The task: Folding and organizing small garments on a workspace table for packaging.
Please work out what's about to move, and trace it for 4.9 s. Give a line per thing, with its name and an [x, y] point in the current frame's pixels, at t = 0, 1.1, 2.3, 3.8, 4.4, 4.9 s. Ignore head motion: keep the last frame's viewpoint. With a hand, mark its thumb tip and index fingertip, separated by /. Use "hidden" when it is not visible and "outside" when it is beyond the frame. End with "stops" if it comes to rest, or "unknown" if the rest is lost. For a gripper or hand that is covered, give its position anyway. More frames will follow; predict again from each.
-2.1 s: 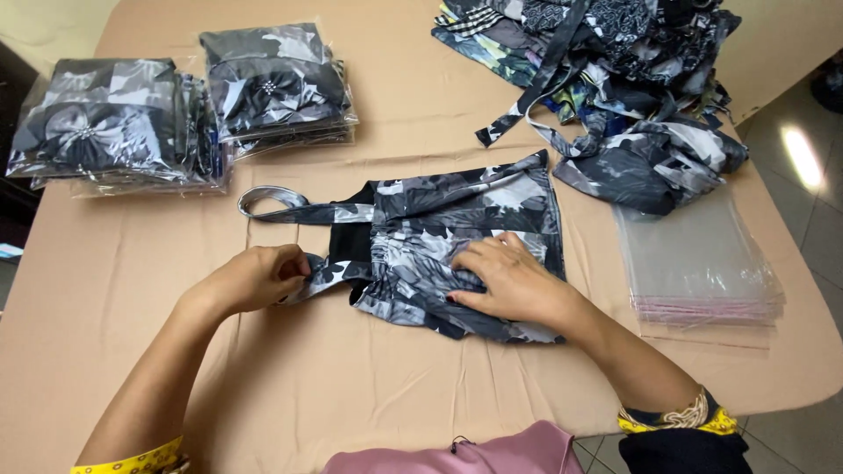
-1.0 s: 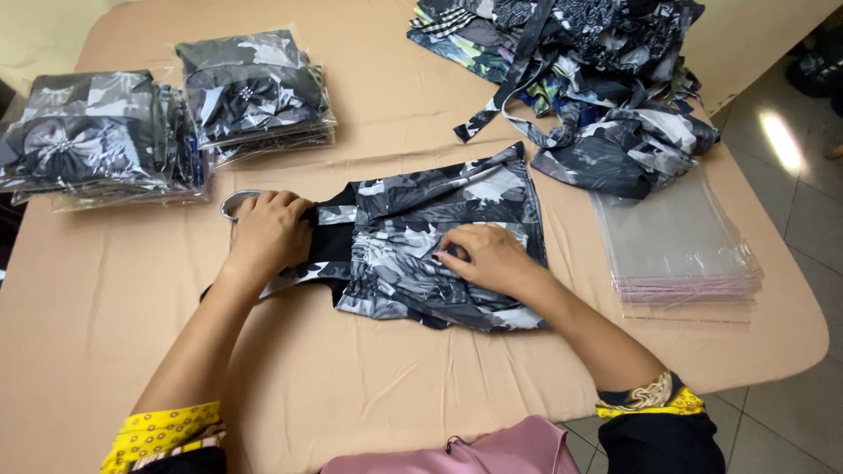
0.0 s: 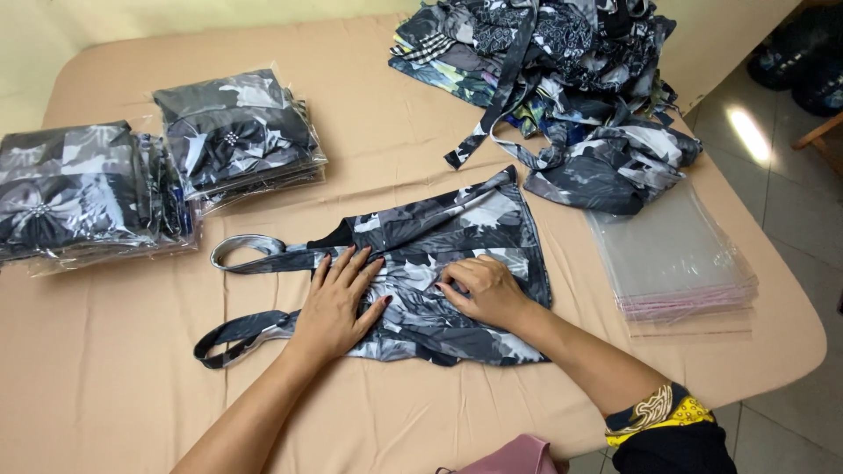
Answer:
gray and black floral top with straps: [424, 269] [428, 276] [430, 285] stops
left hand: [388, 300]/[383, 261] [380, 309]/[374, 278] [355, 367]/[349, 357] [377, 305]/[380, 287] [365, 245]/[360, 238] [352, 241]/[352, 228]
right hand: [442, 286]/[448, 285] [480, 365]/[482, 324] [590, 338]/[566, 331] [545, 315]/[552, 307] [447, 232]/[437, 219] [442, 231]/[440, 208]

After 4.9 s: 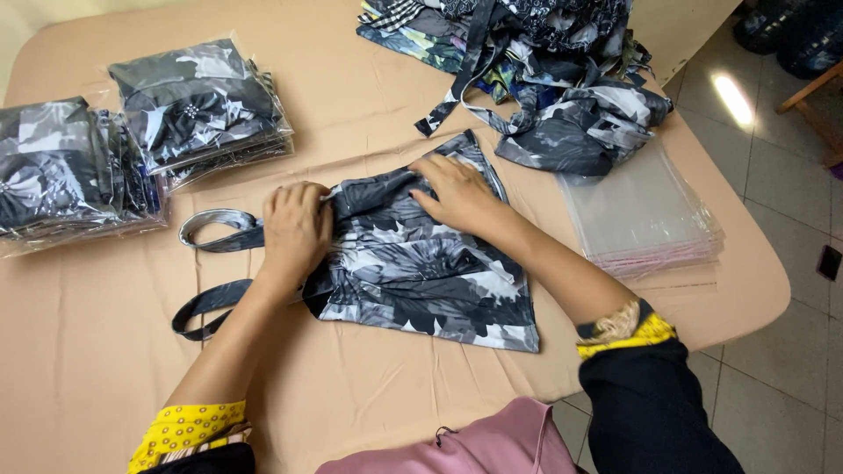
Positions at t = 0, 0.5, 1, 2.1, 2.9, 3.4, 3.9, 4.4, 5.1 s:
left hand: [328, 207]/[327, 194] [357, 243]/[351, 211] [356, 243]/[350, 211] [338, 232]/[336, 198] [175, 234]/[167, 240] [174, 213]/[161, 205] [231, 185]/[235, 165] [361, 193]/[368, 174] [383, 229]/[396, 208]
right hand: [417, 193]/[414, 170] [485, 212]/[512, 217] [491, 169]/[496, 151] [409, 226]/[410, 186] [410, 225]/[412, 186] [410, 226]/[413, 187] [409, 226]/[409, 187] [407, 225]/[409, 187] [399, 237]/[389, 193]

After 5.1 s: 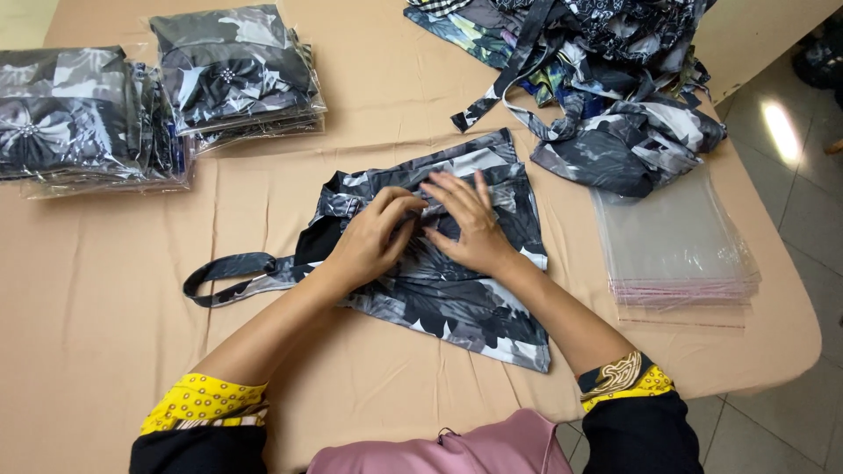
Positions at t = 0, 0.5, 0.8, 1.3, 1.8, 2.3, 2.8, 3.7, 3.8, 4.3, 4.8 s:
left hand: [409, 223]/[426, 203] [409, 258]/[412, 247] [407, 258]/[408, 249] [383, 242]/[371, 196] [386, 244]/[374, 196] [386, 244]/[389, 209] stops
right hand: [423, 231]/[420, 186] [429, 223]/[429, 213] [462, 201]/[456, 192] [445, 206]/[445, 200] [448, 204]/[451, 197] [446, 203]/[439, 191] [430, 215]/[430, 196] [450, 203]/[445, 192] [453, 204]/[445, 190] [449, 218]/[449, 211] [430, 221]/[433, 215]

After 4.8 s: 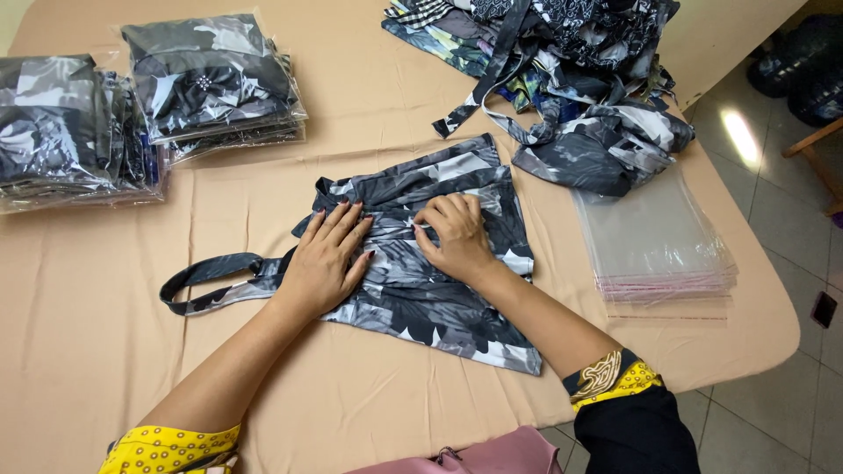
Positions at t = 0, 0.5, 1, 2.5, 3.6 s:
left hand: [370, 254]/[371, 219] [370, 254]/[371, 218] [335, 259]/[337, 221] [413, 255]/[425, 227] [422, 325]/[434, 293]
right hand: [417, 228]/[419, 222] [416, 225]/[420, 223] [416, 225]/[420, 221] [403, 273]/[399, 233] [440, 261]/[444, 259]

